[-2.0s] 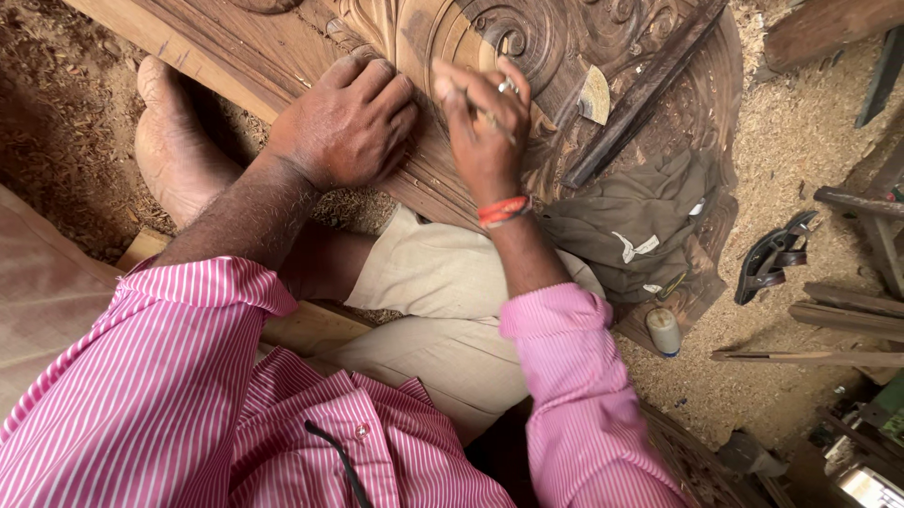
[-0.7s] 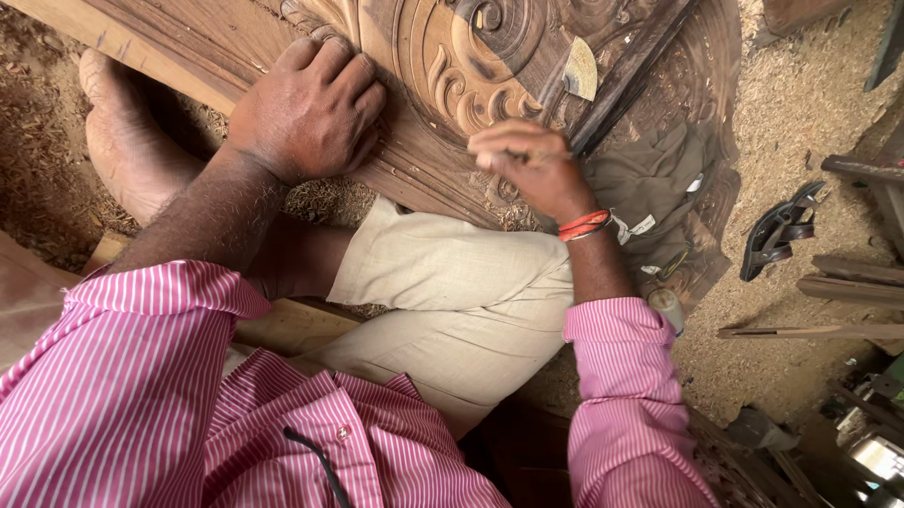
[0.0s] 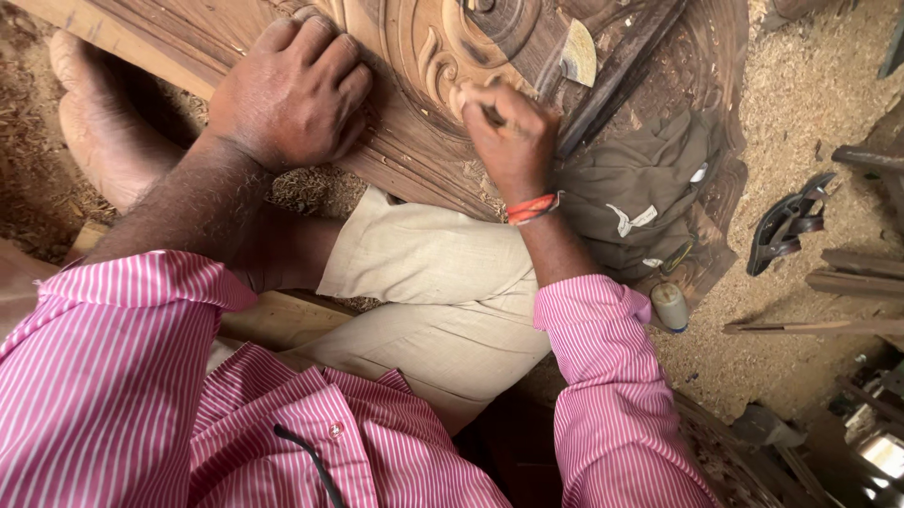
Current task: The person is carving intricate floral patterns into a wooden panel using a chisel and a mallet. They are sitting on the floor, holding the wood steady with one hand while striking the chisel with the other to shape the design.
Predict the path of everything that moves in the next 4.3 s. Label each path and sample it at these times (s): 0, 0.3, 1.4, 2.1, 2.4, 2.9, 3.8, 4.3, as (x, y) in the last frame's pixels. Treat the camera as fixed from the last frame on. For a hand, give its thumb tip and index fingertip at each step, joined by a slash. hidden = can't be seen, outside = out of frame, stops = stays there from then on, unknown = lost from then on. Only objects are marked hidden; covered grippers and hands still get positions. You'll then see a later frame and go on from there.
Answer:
short flat metal chisel: (494, 116) (517, 126) (488, 40) (469, 53) (478, 69) (497, 55) (476, 74) (493, 74)
right hand: (466, 92)/(469, 91) (481, 110)/(481, 105) (465, 19)/outside (452, 34)/(442, 12) (452, 56)/(442, 46) (461, 51)/(453, 30) (450, 60)/(440, 38) (461, 58)/(453, 47)

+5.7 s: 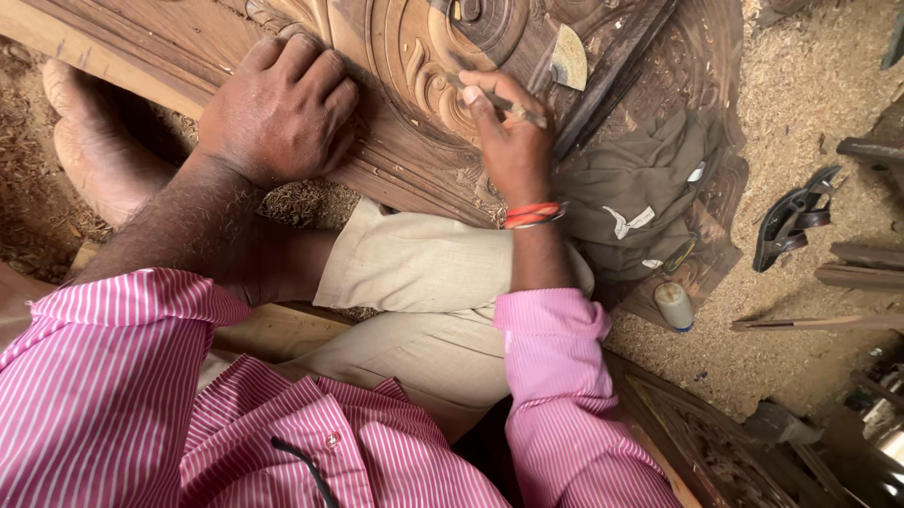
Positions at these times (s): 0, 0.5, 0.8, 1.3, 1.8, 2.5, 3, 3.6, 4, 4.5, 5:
short flat metal chisel: (500, 103) (484, 105) (465, 68) (433, 101) outside (482, 22) outside (569, 25) (541, 26) (504, 18) (501, 24)
left hand: (353, 122)/(336, 87) (355, 116)/(335, 82) (359, 115)/(333, 85) (343, 106)/(335, 78) (341, 109)/(337, 77) (352, 115)/(333, 87) stops
right hand: (470, 90)/(467, 75) (455, 97)/(463, 92) (449, 75)/(455, 72) (435, 104)/(438, 98) outside outside outside (563, 5)/outside outside outside (474, 11)/outside

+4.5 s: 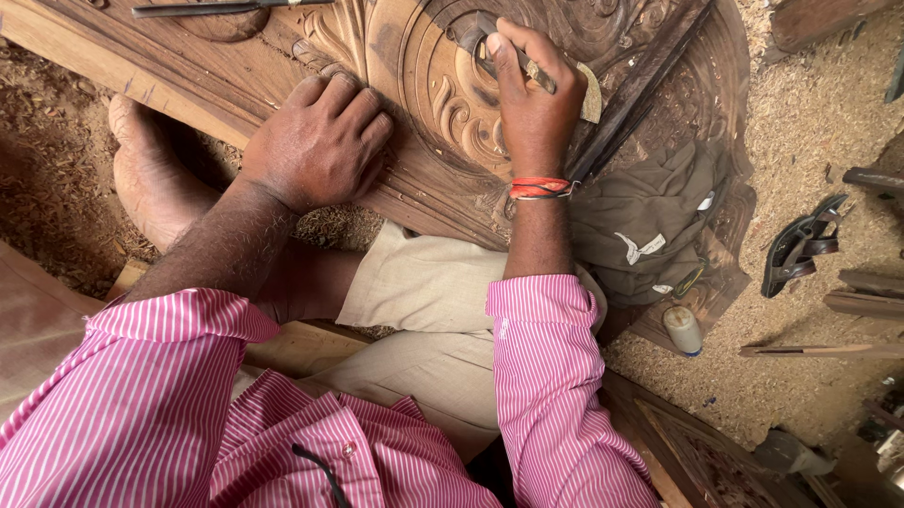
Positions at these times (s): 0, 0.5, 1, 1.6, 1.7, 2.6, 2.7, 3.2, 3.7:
short flat metal chisel: (523, 59) (519, 65) (504, 76) (518, 111) (520, 127) (518, 21) (508, 27) (500, 38) (481, 40)
right hand: (496, 40)/(502, 26) (495, 53)/(492, 34) (483, 66)/(477, 45) (485, 96)/(484, 78) (483, 107)/(481, 91) (519, 13)/outside (507, 21)/outside (493, 37)/(501, 1) (470, 37)/(478, 3)

